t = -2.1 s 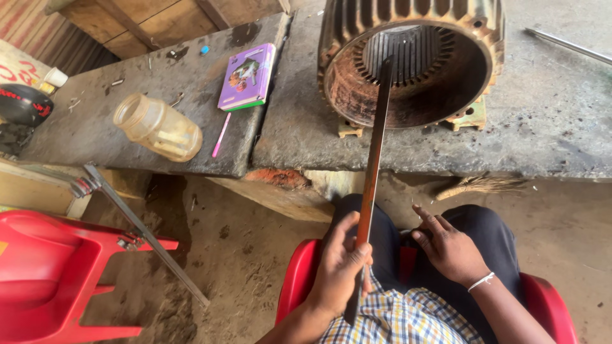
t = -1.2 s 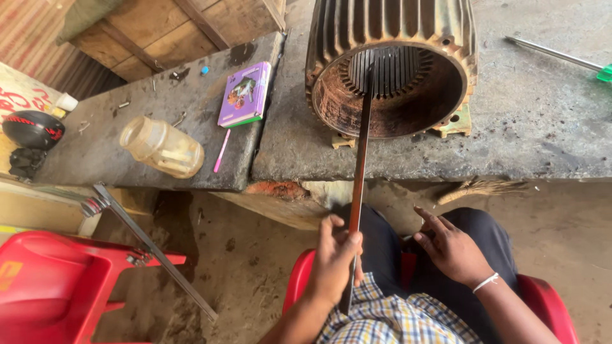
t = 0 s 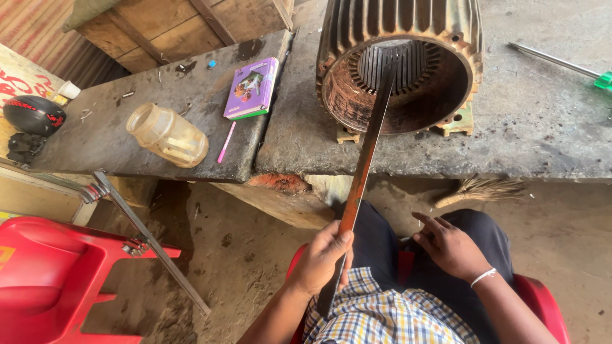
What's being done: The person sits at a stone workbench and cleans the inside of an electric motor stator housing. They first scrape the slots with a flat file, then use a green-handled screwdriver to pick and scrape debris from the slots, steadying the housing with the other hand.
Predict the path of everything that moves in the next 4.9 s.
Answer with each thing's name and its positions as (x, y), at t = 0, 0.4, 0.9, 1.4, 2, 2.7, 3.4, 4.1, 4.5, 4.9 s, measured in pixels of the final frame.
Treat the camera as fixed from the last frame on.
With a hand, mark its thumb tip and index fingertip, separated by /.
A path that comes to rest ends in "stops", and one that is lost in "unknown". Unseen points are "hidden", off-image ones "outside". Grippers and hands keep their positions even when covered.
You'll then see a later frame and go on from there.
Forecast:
orange and black flat file blade: (360, 183) (356, 193) (372, 132) (358, 162) (355, 138) (367, 119) (374, 117) (367, 136) (335, 211) (323, 236)
left hand: (348, 230)/(352, 241) (347, 230)/(354, 241) (373, 143)/(379, 160) (354, 159)/(364, 176) (351, 141)/(365, 146) (373, 116)/(374, 131) (385, 112)/(385, 126) (367, 153)/(368, 164) (320, 264)/(328, 256) (284, 305)/(295, 281)
right hand: (419, 238)/(417, 211) (419, 236)/(417, 211) (421, 235)/(420, 209) (417, 239)/(415, 212) (419, 236)/(416, 206) (421, 240)/(418, 209) (424, 239)/(423, 212) (428, 243)/(425, 217) (424, 246)/(422, 220) (527, 214)/(524, 208)

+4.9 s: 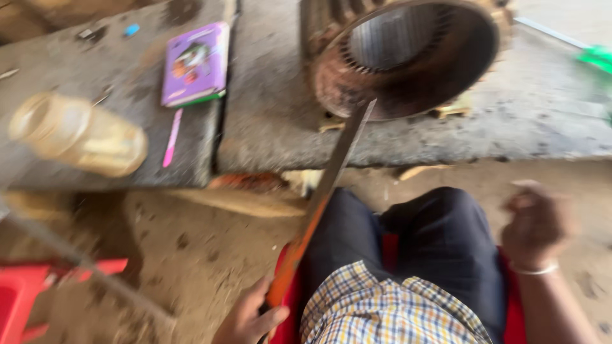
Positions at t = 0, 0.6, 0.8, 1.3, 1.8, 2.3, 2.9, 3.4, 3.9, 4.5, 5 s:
orange and black flat file blade: (308, 227) (285, 211) (275, 218) (263, 123) (261, 109) (259, 95) stops
finned motor stator housing: (406, 40) (406, 40) (406, 40) (406, 40) (404, 7) outside outside outside outside outside outside
green-handled screwdriver: hidden (554, 128) (556, 139) (401, 235) (403, 219) (401, 204) (459, 154) (446, 144) (454, 131) (435, 130) (435, 129)
left hand: (281, 314)/(286, 282) (245, 301)/(254, 279) (240, 297)/(246, 278) (264, 154)/(252, 131) outside outside outside outside outside outside outside
right hand: (522, 191)/(520, 185) (566, 135)/(563, 109) (543, 139)/(545, 107) (425, 243)/(403, 220) (408, 233)/(413, 217) (405, 220)/(410, 206) (465, 184)/(470, 168) (459, 168)/(460, 165) (475, 138)/(456, 134) (437, 154)/(455, 141) (433, 154)/(453, 148)

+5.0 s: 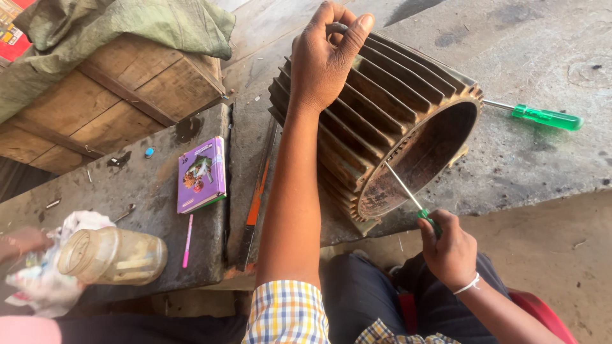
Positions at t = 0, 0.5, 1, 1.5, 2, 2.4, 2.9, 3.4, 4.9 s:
green-handled screwdriver: (414, 201) (439, 211) (438, 195) (447, 197) (446, 194) (435, 186) (436, 182) (445, 193) (434, 173)
right hand: (419, 223)/(435, 215) (454, 237)/(456, 221) (451, 212)/(446, 202) (462, 219)/(469, 201) (461, 218)/(460, 200) (444, 201)/(462, 184) (449, 190)/(449, 181) (459, 209)/(463, 200) (438, 187)/(442, 174)

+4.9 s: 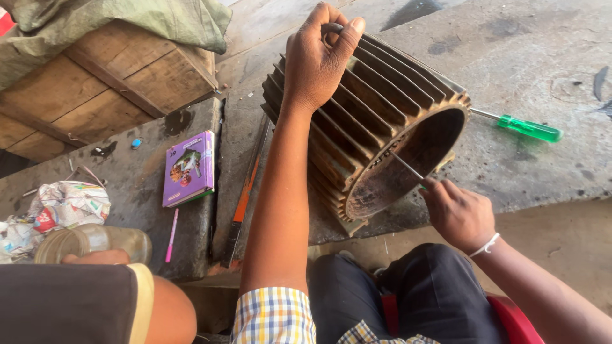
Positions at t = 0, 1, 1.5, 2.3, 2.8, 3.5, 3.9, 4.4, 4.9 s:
green-handled screwdriver: (421, 178) (426, 176) (429, 176) (435, 173) (423, 171) (425, 171) (430, 173) (424, 172) (423, 169)
left hand: (359, 23)/(345, 37) (362, 19)/(346, 34) (363, 17)/(345, 32) (363, 12)/(346, 28) stops
right hand: (424, 192)/(428, 179) (442, 202)/(436, 182) (442, 195)/(448, 187) (449, 196)/(449, 181) (437, 193)/(430, 164) (428, 188)/(436, 176) (431, 182)/(429, 179) (428, 186)/(438, 177) (421, 173)/(433, 162)

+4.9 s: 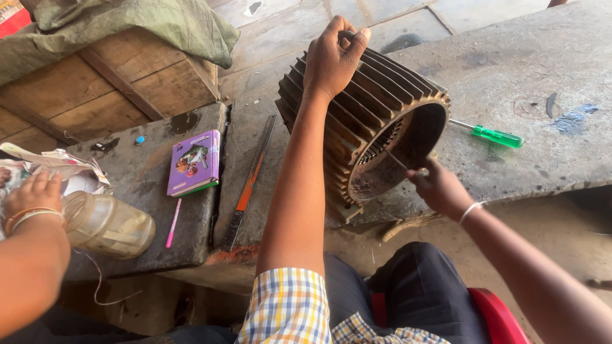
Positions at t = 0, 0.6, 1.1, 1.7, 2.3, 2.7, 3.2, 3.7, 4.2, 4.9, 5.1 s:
green-handled screwdriver: (410, 172) (412, 173) (413, 174) (413, 172) (413, 173) (412, 171) (415, 172) (417, 173) (427, 181) (413, 171) (413, 171)
right hand: (408, 174)/(419, 167) (412, 175)/(417, 175) (411, 187)/(423, 180) (413, 183)/(417, 179) (414, 182)/(420, 173) (412, 184)/(422, 172) (416, 187)/(426, 180) (416, 185)/(430, 171) (432, 198)/(444, 186) (408, 180)/(421, 169) (409, 179)/(422, 167)

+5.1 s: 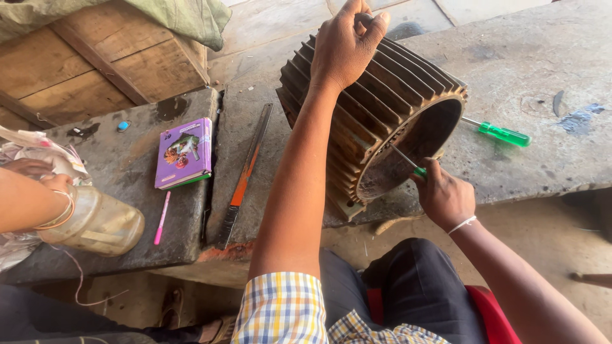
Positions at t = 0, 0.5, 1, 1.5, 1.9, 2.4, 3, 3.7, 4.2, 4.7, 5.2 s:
green-handled screwdriver: (416, 167) (423, 172) (423, 174) (434, 178) (432, 173) (412, 158) (422, 162) (436, 169) (433, 172) (432, 171) (467, 183)
left hand: (386, 16)/(372, 21) (384, 16)/(371, 21) (385, 18)/(376, 17) (391, 18)/(378, 24) (391, 18)/(379, 24) (388, 16)/(378, 19) (387, 17)/(375, 18) (392, 15)/(382, 9) (393, 11)/(380, 11) (391, 16)/(380, 25) (393, 14)/(380, 23)
right hand: (412, 176)/(425, 164) (422, 183)/(435, 170) (425, 189)/(439, 185) (441, 196)/(447, 180) (439, 187)/(441, 174) (404, 158)/(405, 146) (410, 165)/(400, 144) (441, 187)/(442, 170) (442, 191)/(442, 174) (437, 190)/(433, 170) (478, 195)/(471, 173)

